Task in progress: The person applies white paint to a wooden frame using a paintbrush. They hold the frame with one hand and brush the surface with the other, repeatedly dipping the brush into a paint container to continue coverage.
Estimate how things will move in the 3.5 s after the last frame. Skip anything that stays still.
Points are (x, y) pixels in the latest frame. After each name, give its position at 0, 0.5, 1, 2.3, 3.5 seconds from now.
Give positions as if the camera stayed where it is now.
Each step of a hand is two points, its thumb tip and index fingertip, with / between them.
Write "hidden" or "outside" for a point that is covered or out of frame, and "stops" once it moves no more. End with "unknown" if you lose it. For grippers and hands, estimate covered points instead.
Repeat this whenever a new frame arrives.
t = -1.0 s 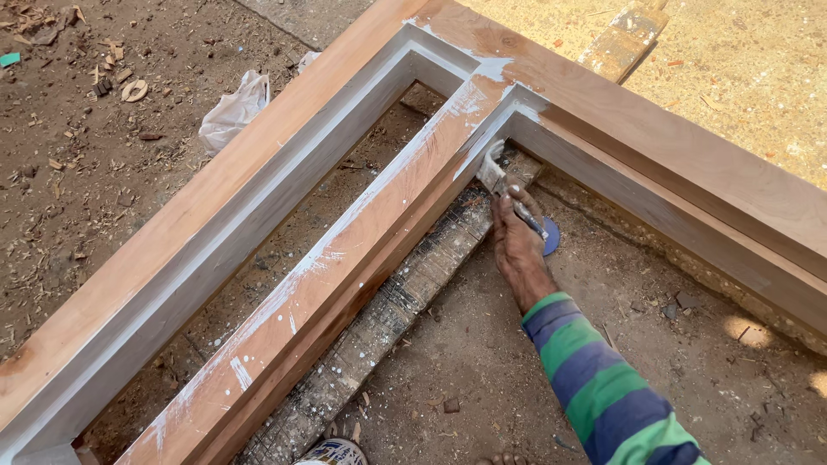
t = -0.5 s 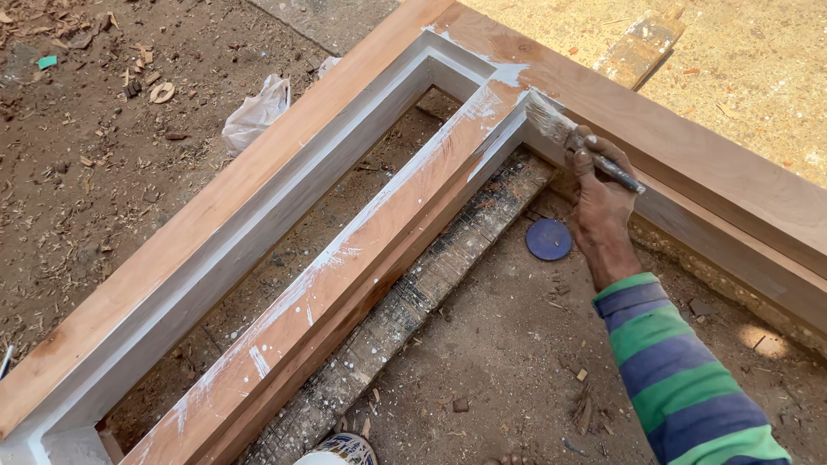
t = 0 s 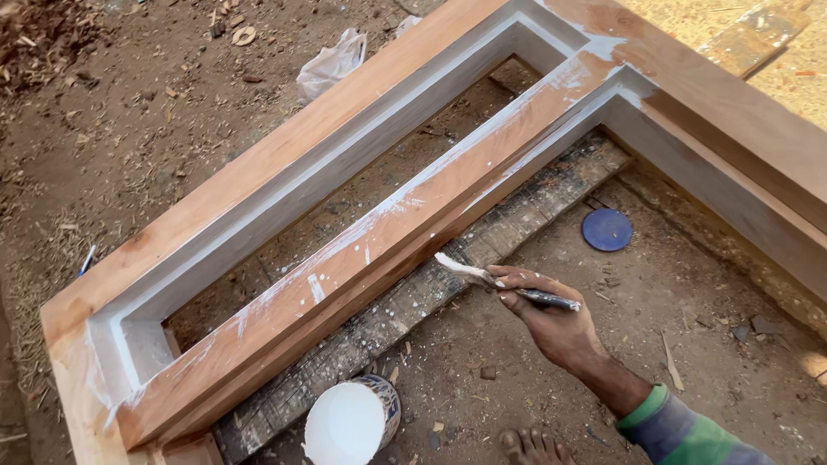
paintbrush with dark handle: (504, 283) (627, 110) (506, 196) (590, 288) (601, 289)
white paint container: hidden (328, 423) (340, 425) (547, 330) (556, 320)
right hand: (504, 299)/(499, 287) (624, 104)/(646, 110) (508, 181)/(517, 176) (590, 298)/(583, 278) (596, 293)/(599, 298)

